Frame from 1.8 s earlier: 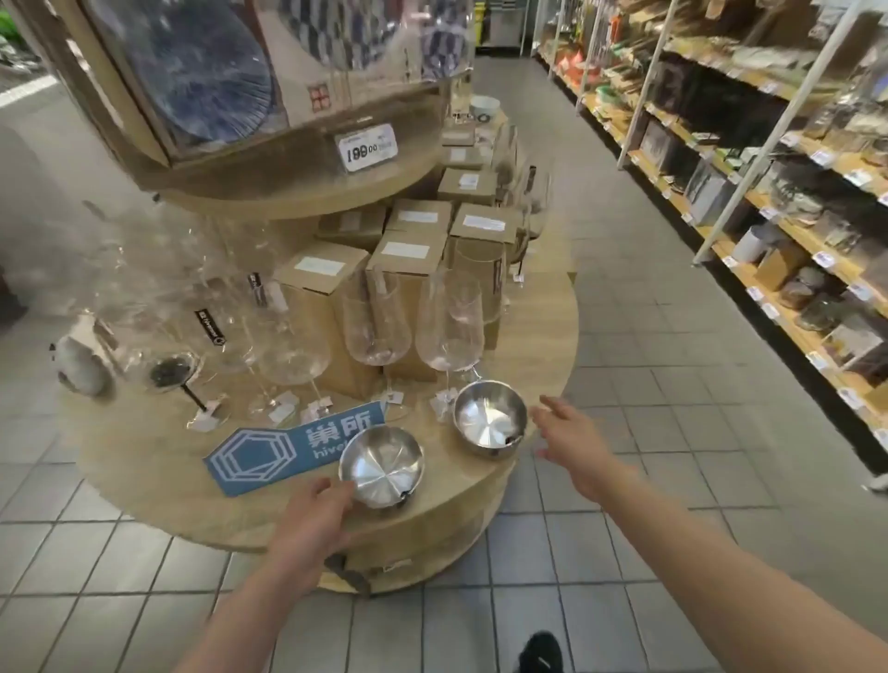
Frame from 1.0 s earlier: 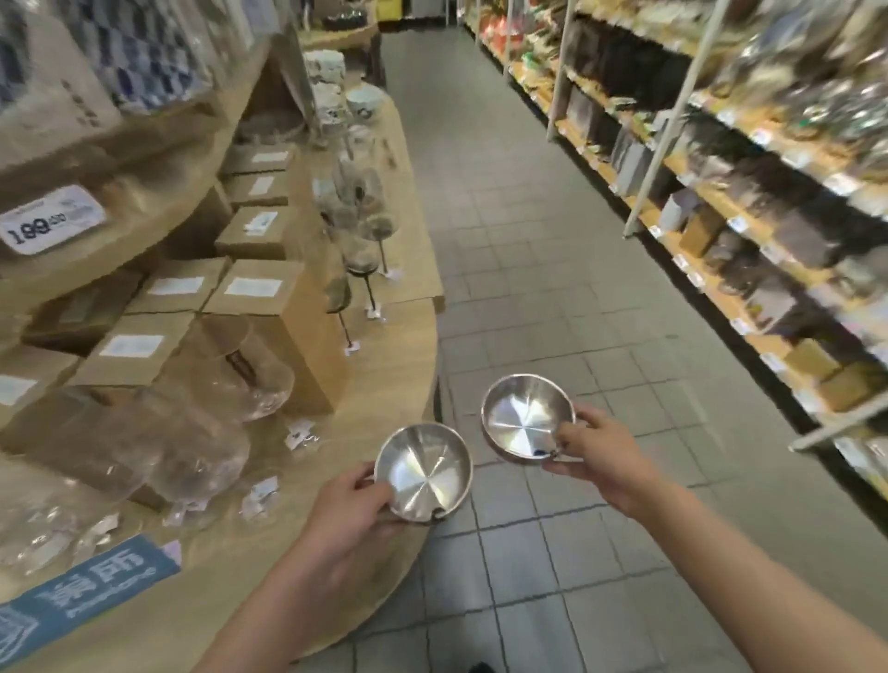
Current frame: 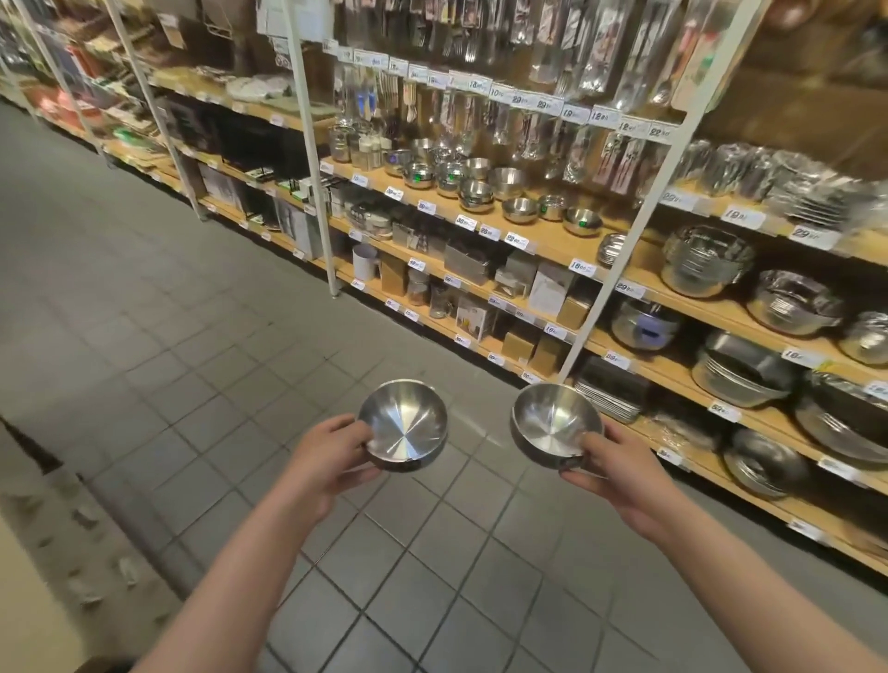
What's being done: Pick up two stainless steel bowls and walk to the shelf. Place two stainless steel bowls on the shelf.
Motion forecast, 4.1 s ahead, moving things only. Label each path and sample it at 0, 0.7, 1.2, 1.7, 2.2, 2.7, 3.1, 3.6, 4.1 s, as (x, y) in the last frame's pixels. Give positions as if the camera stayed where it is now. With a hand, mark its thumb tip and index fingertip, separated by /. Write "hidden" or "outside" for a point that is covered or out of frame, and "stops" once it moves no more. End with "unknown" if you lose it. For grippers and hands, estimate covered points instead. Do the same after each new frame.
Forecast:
brushed steel bowl: (402, 425) (462, 267) (470, 209) (510, 198) (539, 216) (542, 222) (544, 220) (547, 220) (557, 226)
brushed steel bowl: (555, 423) (554, 283) (551, 232) (575, 224) (581, 240) (580, 239) (581, 239) (582, 225) (569, 217)
left hand: (372, 437)/(380, 426) (440, 273)/(447, 273) (454, 215)/(459, 213) (495, 203)/(497, 200) (524, 221)/(528, 216) (529, 227)/(532, 227) (530, 227)/(531, 227) (533, 226)/(536, 228) (545, 212)/(550, 213)
right hand: (571, 440)/(570, 415) (566, 291)/(568, 286) (558, 236)/(563, 240) (579, 230)/(585, 230) (583, 242)/(593, 247) (583, 243)/(586, 243) (583, 242)/(586, 244) (585, 232)/(589, 229) (576, 220)/(584, 220)

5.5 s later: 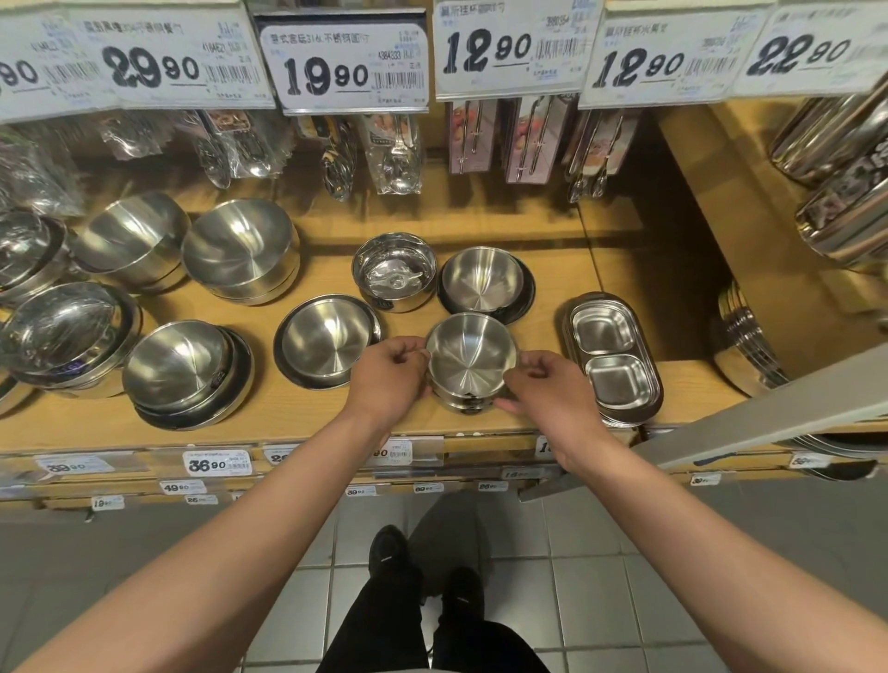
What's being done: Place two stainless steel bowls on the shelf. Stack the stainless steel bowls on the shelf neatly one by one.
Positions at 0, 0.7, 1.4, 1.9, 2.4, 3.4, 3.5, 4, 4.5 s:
brushed steel bowl: (470, 357) (471, 356) (474, 383) stops
brushed steel bowl: (483, 279) (483, 279) (483, 279) (479, 284) (497, 253) (469, 336) (470, 337) (485, 357) (473, 382)
brushed steel bowl: (329, 337) (329, 337) (329, 337) (332, 338) (330, 334) (338, 319) (342, 306) (430, 303) (480, 320)
left hand: (422, 350)/(437, 349) (426, 352)/(437, 347) (283, 335)/(291, 330) (293, 348)/(287, 334) (289, 340)/(293, 329) (306, 335)/(299, 324) (305, 323)/(302, 318) (382, 307)/(391, 298) (423, 315)/(434, 313)
right hand: (505, 375)/(508, 358) (507, 373)/(511, 357) (514, 273)/(524, 269) (508, 291)/(514, 286) (528, 265)/(536, 260) (506, 342)/(501, 319) (509, 346)/(505, 340) (506, 355)/(504, 334) (540, 307)/(523, 329)

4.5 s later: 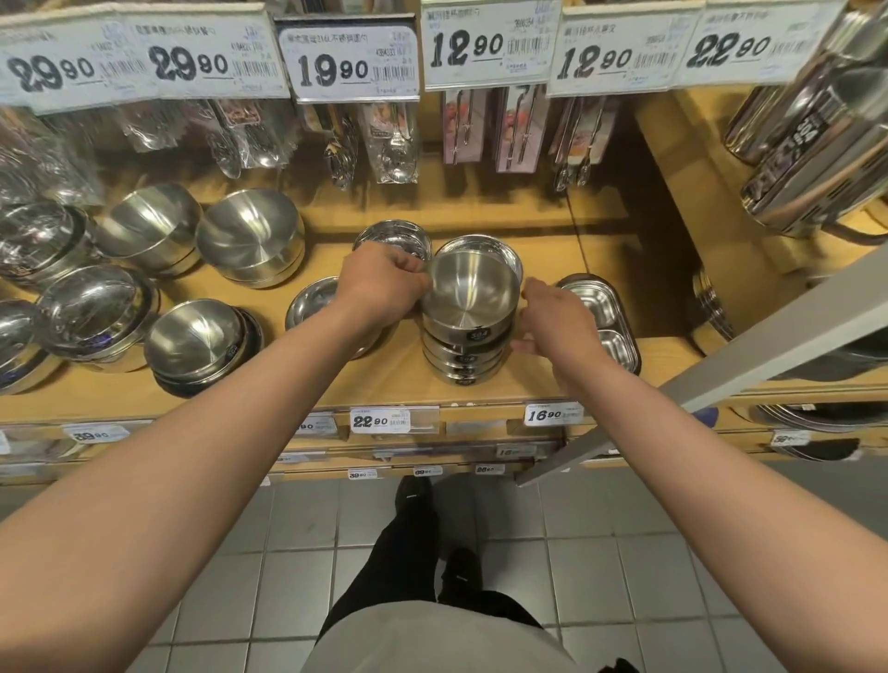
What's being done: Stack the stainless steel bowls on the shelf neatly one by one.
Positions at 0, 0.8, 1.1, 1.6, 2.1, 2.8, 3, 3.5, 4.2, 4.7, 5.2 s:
shiny wide-rimmed steel dish: (486, 247) (486, 247) (486, 247) (486, 247) (486, 247) (486, 247) (486, 247) (486, 247) (472, 254) (507, 219) (545, 171)
shiny wide-rimmed steel dish: (314, 305) (314, 305) (314, 305) (314, 305) (314, 305) (314, 305) (314, 305) (314, 305) (336, 309) (338, 329) (329, 341)
left hand: (419, 289)/(429, 288) (420, 278)/(430, 272) (421, 285)/(422, 308) (420, 289)/(417, 317) (422, 289)/(422, 315) (419, 292)/(419, 313) (414, 285)/(414, 313) (339, 283)/(350, 288) (316, 321)/(298, 312) (315, 344)/(294, 328) (305, 360)/(297, 354)
right hand: (525, 282)/(510, 301) (494, 307)/(505, 294) (501, 301)/(508, 297) (505, 300)/(501, 310) (507, 302)/(502, 314) (505, 299)/(504, 295) (516, 286)/(509, 287) (538, 273)/(529, 288) (502, 295)/(503, 288) (537, 244)/(542, 243) (582, 204)/(581, 205)

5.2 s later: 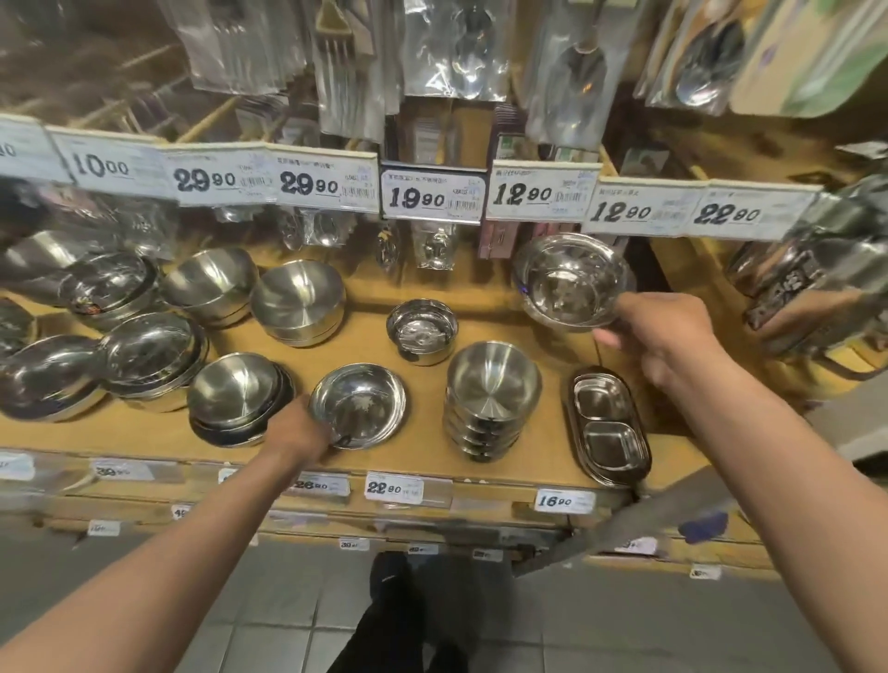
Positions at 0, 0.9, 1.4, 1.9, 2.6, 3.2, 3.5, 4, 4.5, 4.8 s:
shiny wide-rimmed steel dish: (572, 280) (312, 354) (346, 389) (350, 396) (348, 399) (345, 398) (338, 403) stops
shiny wide-rimmed steel dish: (358, 405) (308, 428) (308, 428) (308, 428) (308, 428) (308, 428) (308, 428) hidden hidden hidden
small polished steel bowl: (422, 330) (422, 330) (422, 330) (422, 330) (422, 330) (422, 330) (422, 330) (417, 327) (268, 318) (117, 336)
left hand: (331, 420)/(323, 413) (288, 362)/(279, 356) (313, 394)/(315, 403) (306, 405)/(313, 400) (304, 404)/(299, 413) (315, 380)/(314, 373) (361, 325)/(358, 317) (400, 334)/(393, 341) (241, 335)/(242, 331) (95, 370)/(90, 361)
right hand: (602, 309)/(601, 310) (359, 360)/(386, 351) (388, 410)/(384, 406) (393, 424)/(392, 408) (394, 421)/(404, 420) (387, 408)/(406, 397) (391, 396)/(407, 379) (386, 414)/(398, 388) (294, 413)/(299, 398) (239, 389)/(247, 395)

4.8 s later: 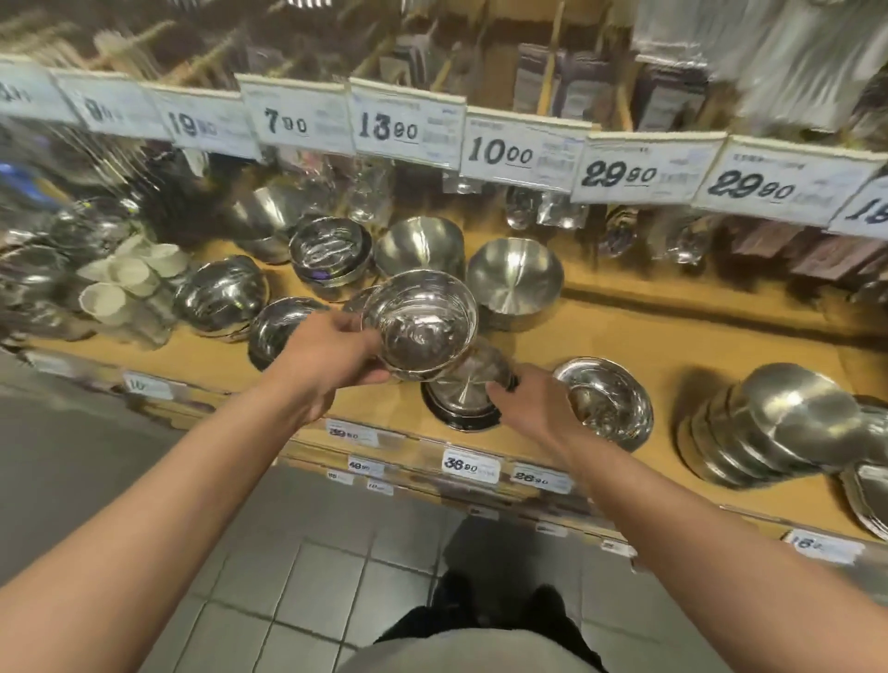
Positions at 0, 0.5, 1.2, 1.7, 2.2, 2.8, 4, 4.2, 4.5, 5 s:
brushed steel bowl: (472, 379) (475, 379) (589, 360) (613, 394) (610, 394) (697, 370) (854, 406) stops
small polished steel bowl: (419, 323) (397, 359) (449, 349) (493, 374) stops
left hand: (386, 352)/(388, 344) (362, 383)/(366, 380) (416, 365)/(421, 363) (463, 380)/(453, 376) (467, 388)/(467, 392) (638, 368)/(625, 362) (756, 392)/(743, 396) (759, 393)/(757, 397) (750, 391)/(749, 392) (753, 388)/(748, 391)
right hand: (487, 379)/(495, 386) (495, 379)/(511, 387) (618, 376)/(622, 369) (637, 405)/(648, 400) (632, 405)/(641, 398) (727, 396)/(733, 384) (875, 404)/(851, 421) (877, 403)/(855, 409) (872, 402)/(864, 409) (872, 400)/(847, 399)

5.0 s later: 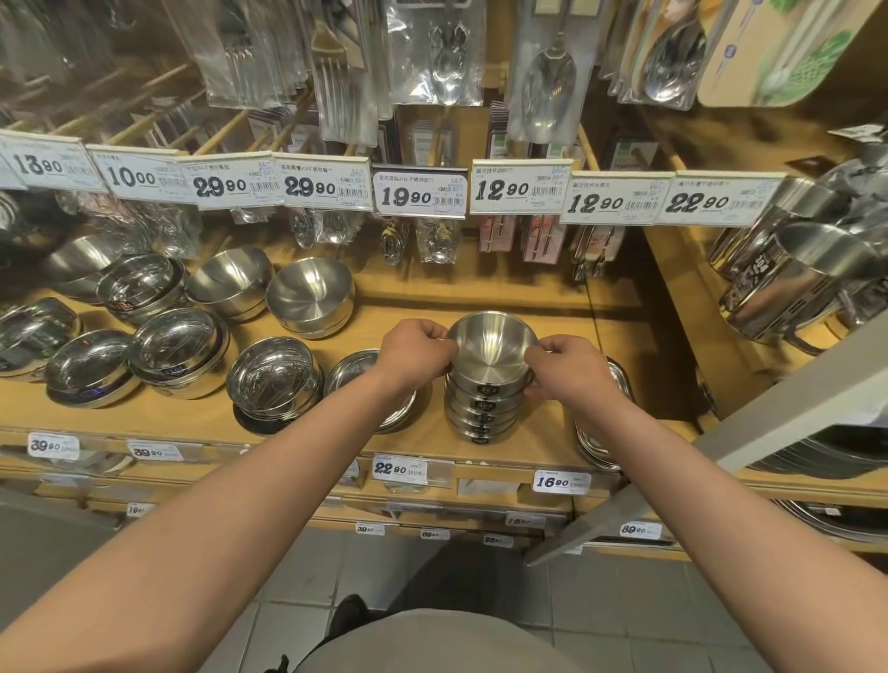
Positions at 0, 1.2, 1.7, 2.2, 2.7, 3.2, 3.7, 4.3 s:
brushed steel bowl: (479, 436) (497, 405) (496, 394) stops
brushed steel bowl: (481, 423) (498, 394) (500, 382) stops
brushed steel bowl: (484, 411) (501, 381) (504, 369) stops
brushed steel bowl: (487, 398) (503, 367) (508, 353) stops
brushed steel bowl: (491, 351) (508, 319) stops
small polished steel bowl: (273, 377) (273, 377) (273, 377) (273, 377) (273, 377) (289, 371) (290, 365) (220, 332)
small polished steel bowl: (276, 413) (276, 413) (276, 413) (276, 413) (276, 413) (293, 412) (292, 406) (232, 381)
left hand: (448, 350)/(451, 355) (471, 332)/(480, 352) (441, 352)/(450, 365) (268, 398)/(277, 397) (232, 389)/(240, 385) (259, 385)/(261, 380) (269, 381)/(269, 390) (198, 371)/(212, 366)
right hand: (528, 346)/(525, 350) (543, 342)/(526, 351) (549, 370)/(534, 386) (405, 404)/(419, 405) (396, 400)/(406, 399) (336, 378)/(345, 383) (308, 365)/(335, 341) (262, 323)/(268, 330)

